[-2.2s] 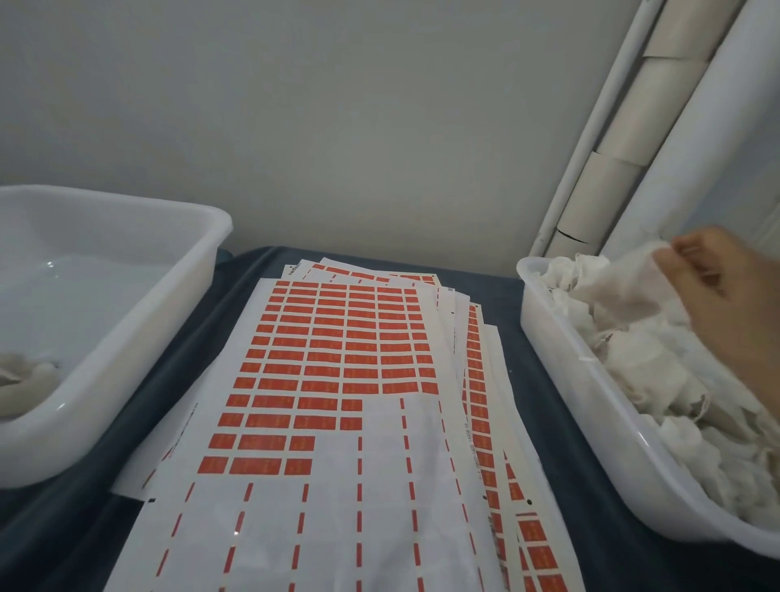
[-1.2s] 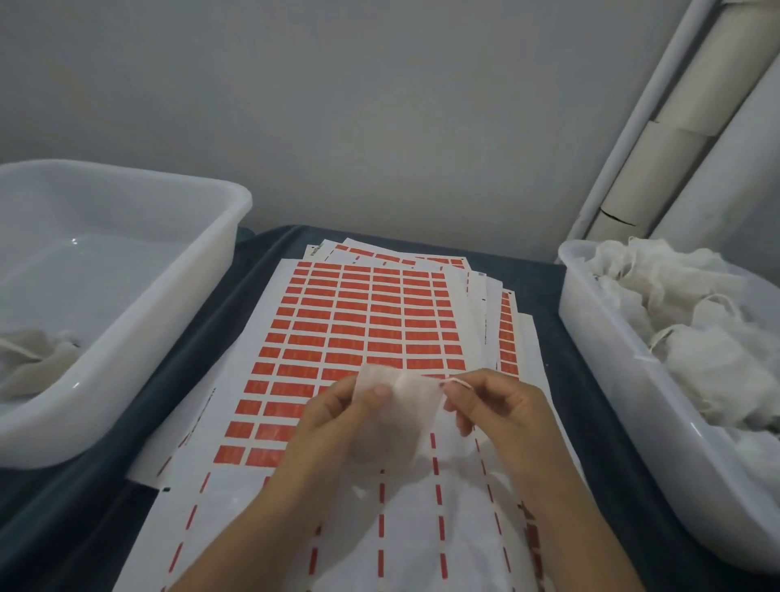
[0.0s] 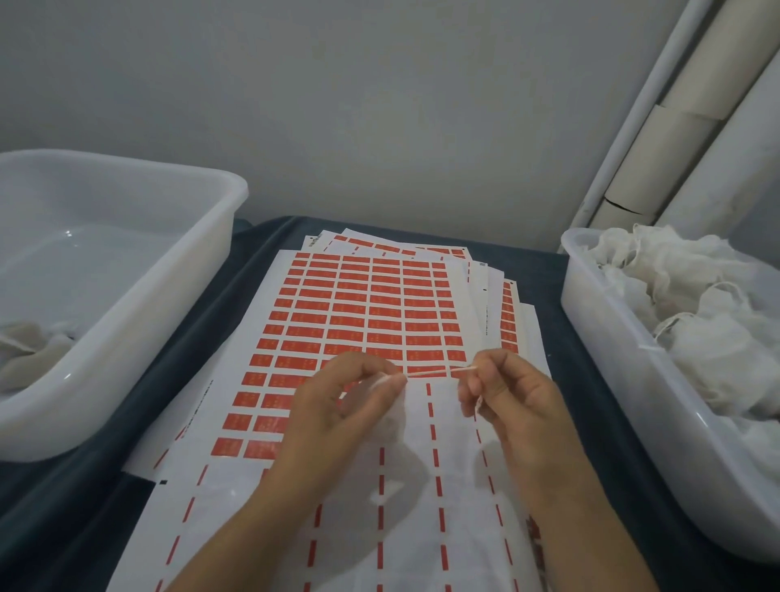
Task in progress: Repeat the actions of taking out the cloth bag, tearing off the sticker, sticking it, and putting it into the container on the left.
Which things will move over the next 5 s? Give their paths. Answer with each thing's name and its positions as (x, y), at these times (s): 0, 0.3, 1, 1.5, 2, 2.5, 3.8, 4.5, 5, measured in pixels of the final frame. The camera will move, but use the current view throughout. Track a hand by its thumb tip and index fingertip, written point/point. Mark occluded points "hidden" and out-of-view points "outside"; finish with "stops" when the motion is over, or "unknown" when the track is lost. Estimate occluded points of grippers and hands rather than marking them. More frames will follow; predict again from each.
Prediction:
white drawstring cloth bag: (378, 409) (390, 390) (400, 417) (432, 431) (431, 446) (440, 446) (443, 429) (428, 443) (382, 422)
left hand: (400, 383)/(397, 376) (387, 372)/(403, 415) (410, 414)/(380, 449) (420, 412)/(426, 424) (412, 417)/(420, 429) (411, 418)/(419, 422) (407, 386)/(399, 393) (352, 348)/(357, 371) (412, 378)/(415, 346)
right hand: (480, 363)/(460, 374) (465, 372)/(440, 386) (396, 399)/(386, 405) (424, 383)/(419, 381) (413, 397)/(402, 391) (410, 423)/(408, 397) (425, 384)/(405, 383) (402, 393)/(383, 382) (465, 380)/(494, 348)

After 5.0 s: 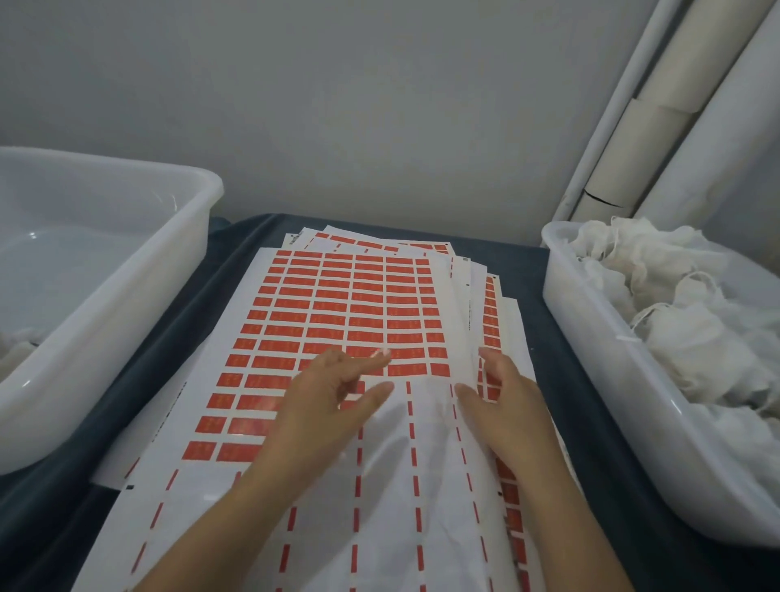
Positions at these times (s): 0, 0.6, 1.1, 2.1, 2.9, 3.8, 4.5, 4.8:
white drawstring cloth bag: (363, 421) (326, 404) (329, 400) (338, 387) (374, 423) (353, 400) (356, 402) (356, 415)
red sticker label: (420, 369) (420, 359) (419, 351) (397, 353) (430, 308) (414, 389) (414, 391) (406, 380)
left hand: (394, 376)/(396, 344) (441, 361)/(436, 327) (428, 365)/(429, 337) (397, 353)/(399, 339) (425, 413)/(424, 406) (405, 387)/(409, 391) (411, 384)/(411, 392) (403, 374)/(404, 390)
right hand: (448, 376)/(477, 342) (442, 369)/(441, 363) (427, 375)/(424, 347) (440, 353)/(433, 355) (421, 383)/(432, 324) (417, 386)/(412, 375) (414, 388)/(411, 378) (428, 367)/(428, 328)

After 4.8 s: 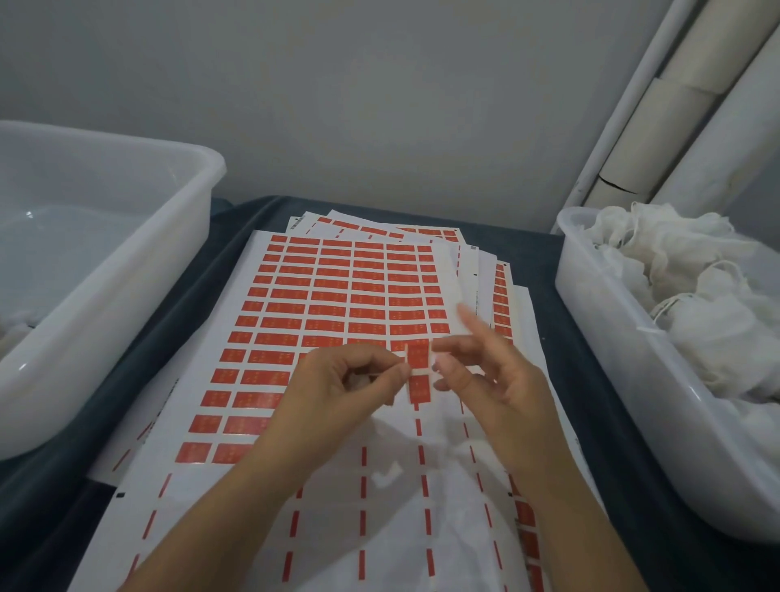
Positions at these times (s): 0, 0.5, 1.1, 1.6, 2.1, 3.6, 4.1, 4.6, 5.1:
white drawstring cloth bag: (365, 408) (364, 433) (366, 397) (361, 446) (369, 452) hidden hidden outside outside
white drawstring cloth bag: (714, 336) (714, 336) (714, 336) (714, 336) (714, 336) (714, 336) (613, 348) (504, 362) (386, 377)
red sticker label: (418, 371) (420, 369) (431, 368) (429, 369) (417, 355) hidden hidden hidden hidden
left hand: (415, 364)/(417, 381) (409, 364)/(414, 378) (437, 382)/(431, 344) (430, 378)/(436, 367) (406, 360)/(418, 351) unknown
right hand: (442, 358)/(442, 317) (439, 371)/(429, 360) (453, 358)/(432, 356) (450, 343)/(451, 339) (432, 371)/(421, 349) unknown

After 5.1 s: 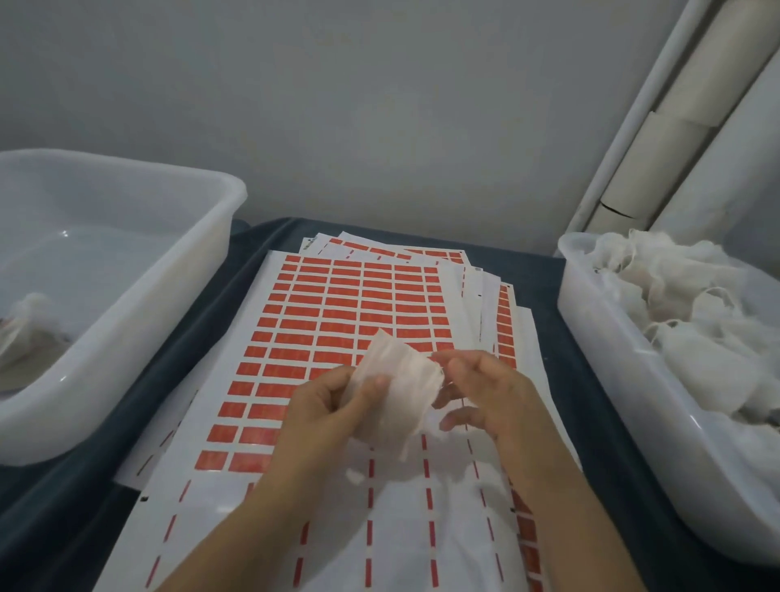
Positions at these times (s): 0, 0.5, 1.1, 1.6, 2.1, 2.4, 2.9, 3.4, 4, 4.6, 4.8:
white drawstring cloth bag: (394, 391) (378, 403) (384, 417) (385, 388) (403, 419) (414, 426) (422, 442) (413, 432) (430, 452) (424, 425) (413, 430)
left hand: (390, 380)/(390, 385) (399, 376)/(375, 349) (403, 369)/(409, 367) (370, 354)/(418, 378) (397, 405)/(374, 449) (415, 417)/(415, 426) (418, 425)/(421, 422) (400, 405)/(401, 402) (388, 379)/(386, 362) (406, 403)/(396, 406) (391, 392)/(400, 409)
right hand: (441, 360)/(431, 355) (445, 374)/(426, 378) (494, 361)/(467, 371) (373, 453)/(372, 461) (403, 382)/(392, 374) (428, 375)/(418, 375) (403, 388)/(402, 386) (408, 407)/(397, 393) (393, 400)/(377, 399) (413, 383)/(394, 387) (405, 391)/(387, 384)

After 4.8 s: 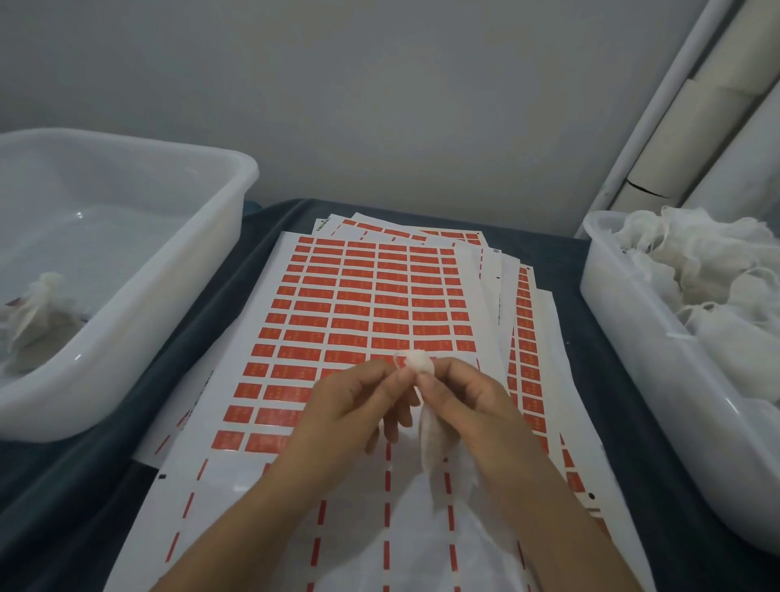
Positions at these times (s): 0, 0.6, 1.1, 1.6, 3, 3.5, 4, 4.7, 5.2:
white drawstring cloth bag: (433, 415) (387, 401) hidden hidden hidden hidden hidden (380, 409) (382, 401)
sheet of red stickers: (347, 391) (347, 391) (341, 394) (374, 382) (370, 369) (363, 395) stops
red sticker label: hidden hidden (419, 358) (419, 358) (399, 325) (458, 380) (494, 281) (494, 313) (440, 360)
left hand: (409, 375)/(419, 393) (324, 311)/(360, 330) (418, 378)/(423, 351) (444, 354)/(437, 317) (408, 321)/(400, 325) (450, 393)/(443, 380) (450, 391)/(443, 386) (426, 356)/(429, 358) (430, 363)/(437, 369)
right hand: (424, 375)/(405, 368) (438, 360)/(424, 351) (462, 360)/(461, 347) (455, 347)/(465, 340) (458, 349)/(499, 314) (466, 369)/(456, 404) (476, 349)/(481, 308) (511, 338)/(485, 319) (459, 371)/(449, 362)

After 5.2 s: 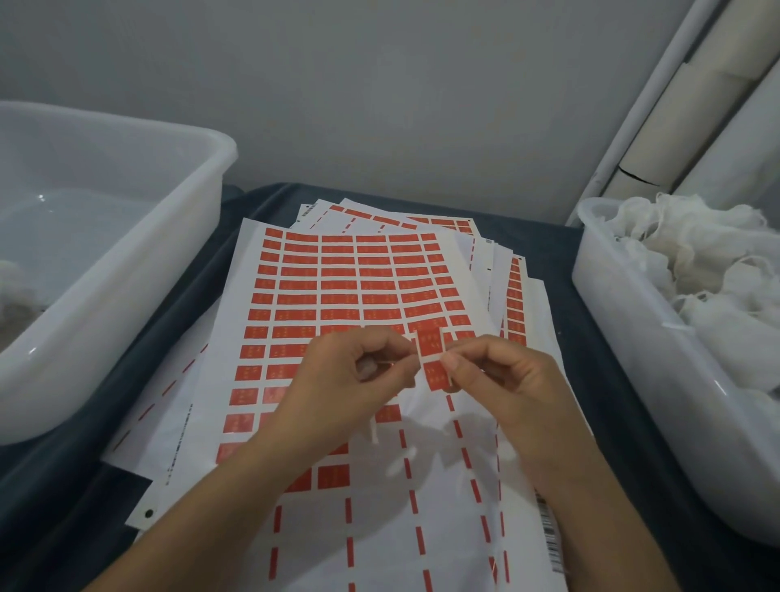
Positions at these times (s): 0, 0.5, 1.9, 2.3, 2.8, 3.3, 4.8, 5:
white drawstring cloth bag: (369, 397) (371, 403) (373, 414) (368, 424) (361, 436) (369, 441) (31, 291) (31, 291)
red sticker label: (433, 356) (434, 356) (445, 352) (440, 358) (428, 337) (437, 346) hidden hidden
left hand: (420, 356)/(428, 363) (432, 352)/(433, 364) (441, 362)/(447, 351) (441, 370)/(443, 325) (427, 345)/(436, 331) (428, 350)/(442, 337) unknown
right hand: (451, 365)/(440, 355) (445, 365)/(441, 356) (465, 350)/(456, 342) (464, 354)/(452, 349) (477, 345)/(472, 323) (455, 362)/(450, 342) unknown

